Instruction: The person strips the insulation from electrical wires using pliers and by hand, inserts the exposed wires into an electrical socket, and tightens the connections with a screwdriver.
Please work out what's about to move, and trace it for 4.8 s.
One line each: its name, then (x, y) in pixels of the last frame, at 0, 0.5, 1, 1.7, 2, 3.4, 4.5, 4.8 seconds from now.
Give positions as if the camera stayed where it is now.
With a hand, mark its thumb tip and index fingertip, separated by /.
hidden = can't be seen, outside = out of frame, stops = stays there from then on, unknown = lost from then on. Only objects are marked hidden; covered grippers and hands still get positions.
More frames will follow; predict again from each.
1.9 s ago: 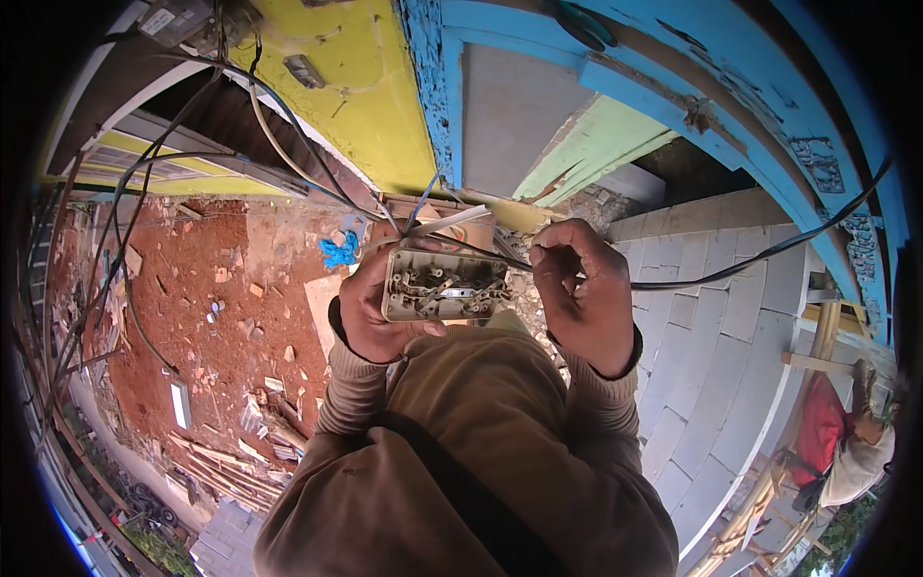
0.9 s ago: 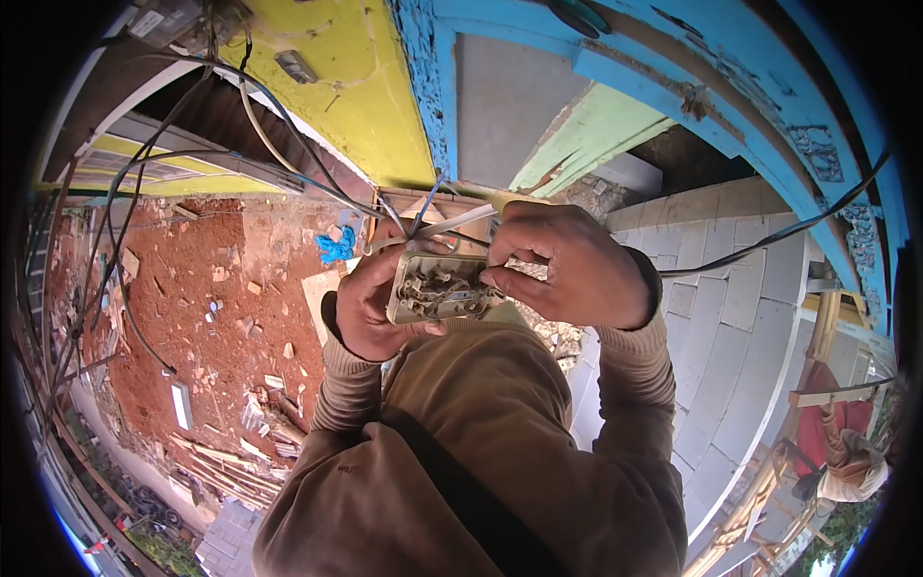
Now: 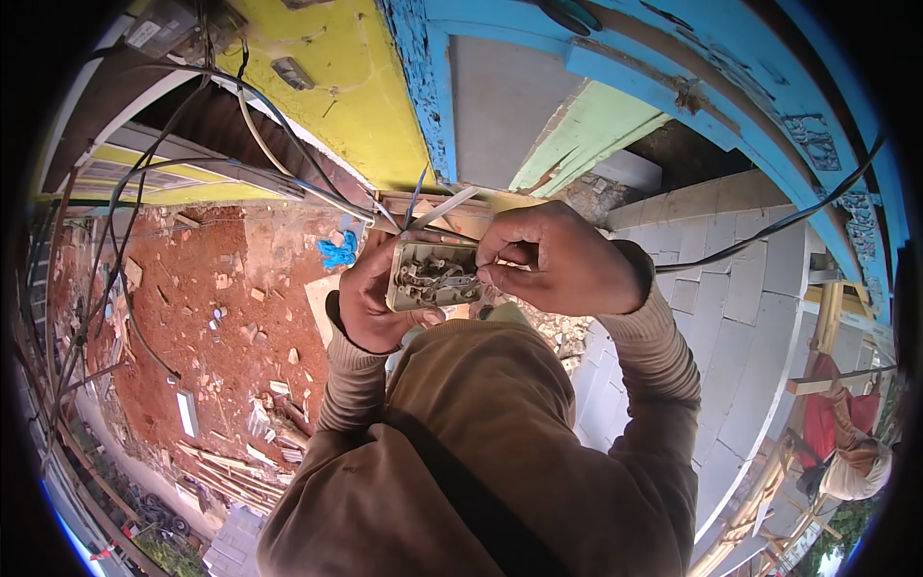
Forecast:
white cable with stripped wire ends: (411, 222) (407, 226) (405, 228) (398, 221) (404, 218) (400, 223) (383, 227) (402, 228)
left hand: (452, 322)/(433, 240) (447, 326)/(426, 235) (445, 332)/(423, 239) (451, 311)/(420, 228) (457, 308)/(424, 223) (453, 317)/(417, 232) (442, 315)/(403, 229) (453, 318)/(420, 233)

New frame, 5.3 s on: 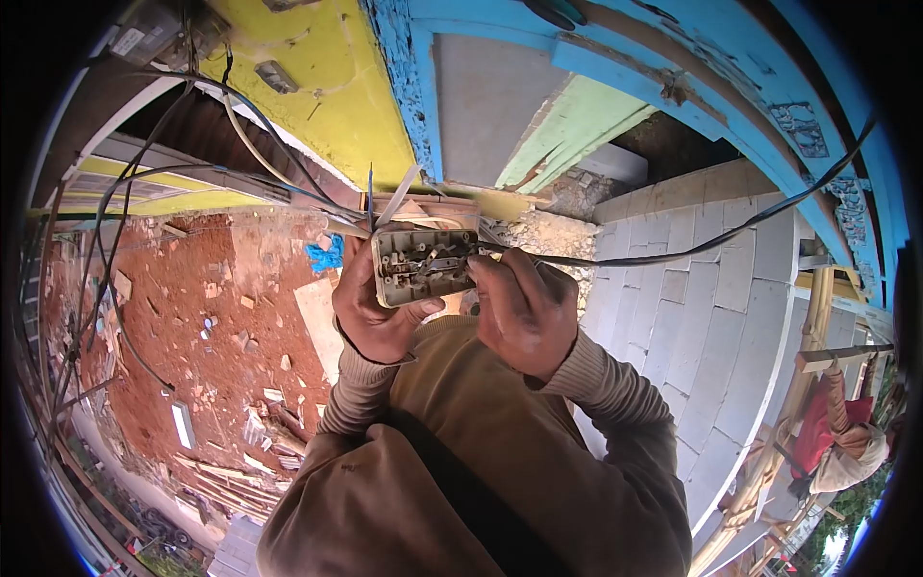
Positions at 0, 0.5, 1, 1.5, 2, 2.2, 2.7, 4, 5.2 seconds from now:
beige electrical socket: (425, 265) (429, 251) (406, 253) (405, 263) (394, 265) (389, 266) (392, 269) (338, 254) (383, 234)
teal-handled pliers: (552, 12) (552, 12) (552, 12) (552, 12) (552, 12) (552, 12) (552, 12) (569, 80) (470, 262)
white cable with stripped wire ends: (376, 222) (414, 208) (398, 214) (396, 217) (386, 215) (388, 216) (394, 220) (324, 207) (372, 194)
left hand: (448, 303)/(408, 233) (431, 272)/(432, 230) (439, 265)/(424, 229) (428, 278)/(418, 229) (425, 276)/(399, 221) (422, 281)/(385, 218) (431, 294)/(401, 231) (363, 257)/(329, 214) (407, 247)/(380, 200)
right hand: (490, 293)/(483, 260) (489, 282)/(486, 267) (467, 280)/(463, 267) (470, 278)/(471, 271) (470, 296)/(466, 284) (460, 308)/(455, 295) (459, 308)/(452, 278) (574, 120)/(554, 112) (490, 292)/(475, 248)

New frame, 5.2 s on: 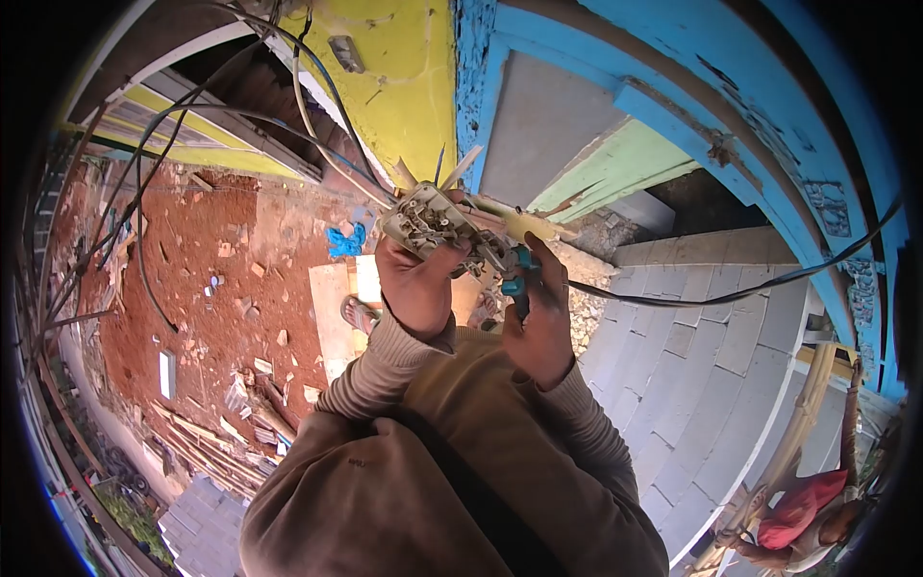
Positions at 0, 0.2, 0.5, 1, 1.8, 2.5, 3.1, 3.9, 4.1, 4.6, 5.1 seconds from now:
beige electrical socket: (438, 228) (446, 230) (459, 230) (448, 243) (445, 237) (396, 220) (382, 225) (384, 221) (382, 223) (384, 214) (391, 221)
teal-handled pliers: (511, 274) (517, 270) (522, 271) (517, 285) (505, 283) (680, 184) (690, 110) (695, 89) (700, 90) (714, 107) (714, 107)
white cable with stripped wire ends: (437, 188) (447, 192) (442, 189) (440, 198) (437, 197) (384, 172) (373, 178) (379, 171) stops
left hand: (459, 246)/(443, 195) (465, 256)/(452, 200) (454, 266)/(447, 210) (451, 275)/(436, 220) (466, 253)/(455, 220) (405, 227)/(394, 199) (380, 235)/(376, 193) (385, 231)/(383, 192) (387, 235)/(385, 198) (394, 234)/(396, 208) (399, 235)/(387, 196)
right hand: (520, 307)/(516, 263) (531, 303)/(527, 264) (535, 302)/(536, 276) (526, 301)/(547, 276) (511, 308)/(526, 265) (678, 192)/(672, 160) (675, 120)/(717, 115) (678, 78)/(710, 103) (689, 84)/(711, 98) (418, 261)/(428, 232) (453, 239)/(458, 235)

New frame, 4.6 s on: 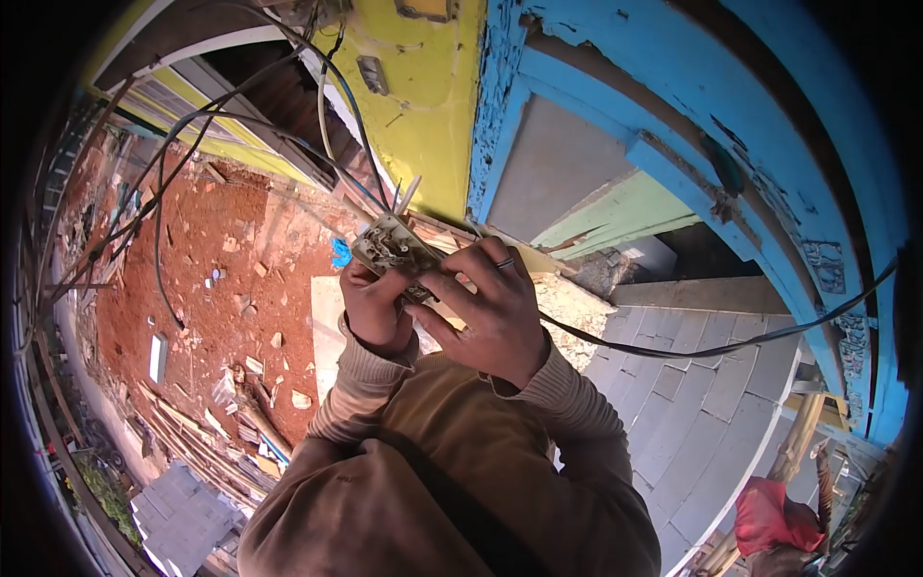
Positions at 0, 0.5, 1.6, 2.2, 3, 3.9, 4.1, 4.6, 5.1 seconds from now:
beige electrical socket: (397, 252) (402, 259) (402, 255) (389, 261) (384, 277) (393, 283) (393, 282) (400, 285) (404, 287)
white cable with stripped wire ends: (398, 211) (398, 213) (401, 209) (389, 207) (386, 223) (406, 241) (413, 239) (420, 241) (427, 242)
left hand: (403, 270)/(407, 246) (408, 273)/(401, 234) (405, 277)/(398, 222) (391, 286)/(383, 217) (400, 302)/(384, 234) (421, 309)/(411, 246) (432, 301)/(425, 247) (445, 309)/(440, 263) (445, 312)/(436, 261)
right hand: (424, 302)/(436, 277) (458, 283)/(463, 280) (435, 308)/(438, 278) (434, 316)/(447, 274) (424, 326)/(420, 287) (444, 296)/(436, 271) (427, 297)/(421, 273) (431, 295)/(413, 276) (425, 290)/(420, 272)

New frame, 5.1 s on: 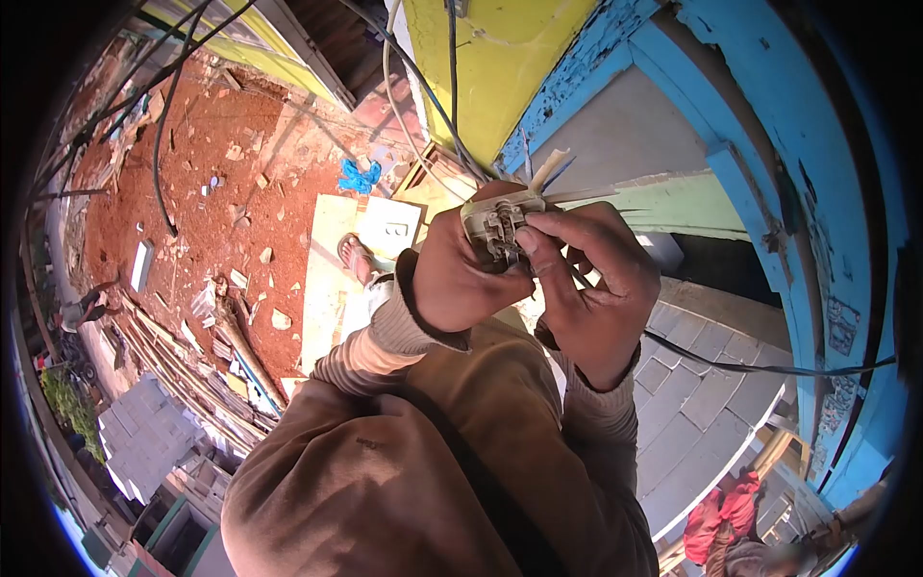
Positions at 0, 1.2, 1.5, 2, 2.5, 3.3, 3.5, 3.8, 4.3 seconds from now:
beige electrical socket: (502, 228) (498, 241) (496, 241) (436, 243) (417, 296) (388, 307) (397, 319) (393, 328) (394, 343)
white cable with stripped wire ends: (537, 182) (535, 206) (541, 207) (607, 215) (546, 243) (540, 285) (525, 304) (503, 314) (494, 328)
left hand: (538, 268)/(542, 207) (503, 283)/(518, 195) (510, 283)/(521, 190) (449, 279)/(461, 221) (410, 335)/(432, 241) (388, 332)/(394, 292) (387, 340)/(404, 304) (370, 346)/(404, 313) (375, 359)/(401, 328)
right hand: (534, 238)/(542, 217) (548, 222)/(529, 178) (537, 234)/(520, 184) (625, 215)/(600, 189) (540, 252)/(547, 237) (530, 305)/(521, 293) (521, 320)/(511, 307) (503, 328)/(491, 308) (494, 347)/(487, 329)

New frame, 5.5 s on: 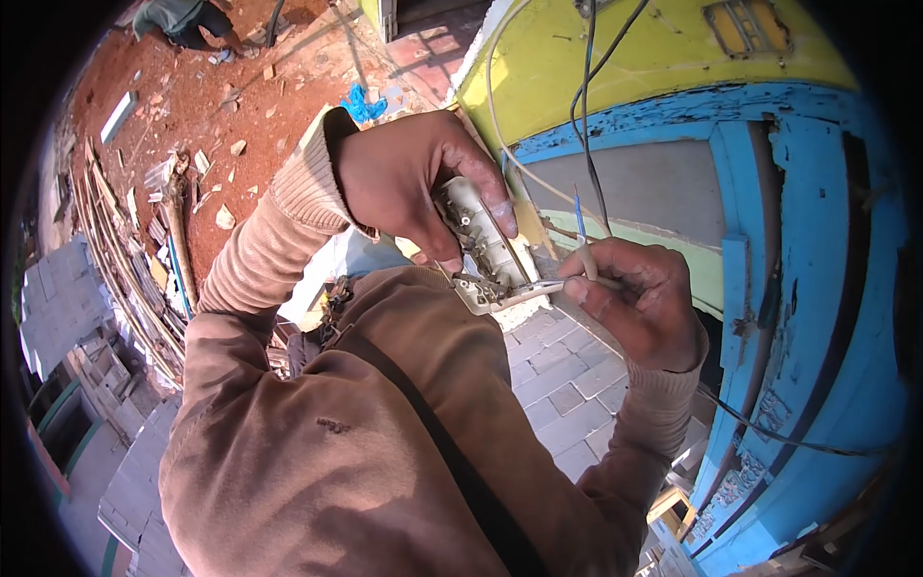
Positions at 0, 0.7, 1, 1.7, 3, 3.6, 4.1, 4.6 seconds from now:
beige electrical socket: (485, 242) (483, 243) (498, 260) (521, 233) (556, 189) (572, 201) (565, 194) (570, 202)
white cable with stripped wire ends: (586, 276) (607, 305) (614, 325) (618, 274) (626, 283) (631, 305) (621, 292) (617, 298)
left hand: (442, 271)/(500, 231) (458, 256)/(502, 231) (456, 264)/(512, 245) (498, 251)/(540, 215) (535, 117)/(612, 166) (542, 117)/(617, 164) (540, 111)/(614, 154) (554, 128)/(625, 164)
right hand: (575, 286)/(573, 281) (598, 314)/(597, 291) (608, 328)/(608, 304) (611, 283)/(613, 279) (603, 283)/(605, 266) (605, 299)/(622, 278) (601, 283)/(605, 277) (598, 299)/(604, 288)

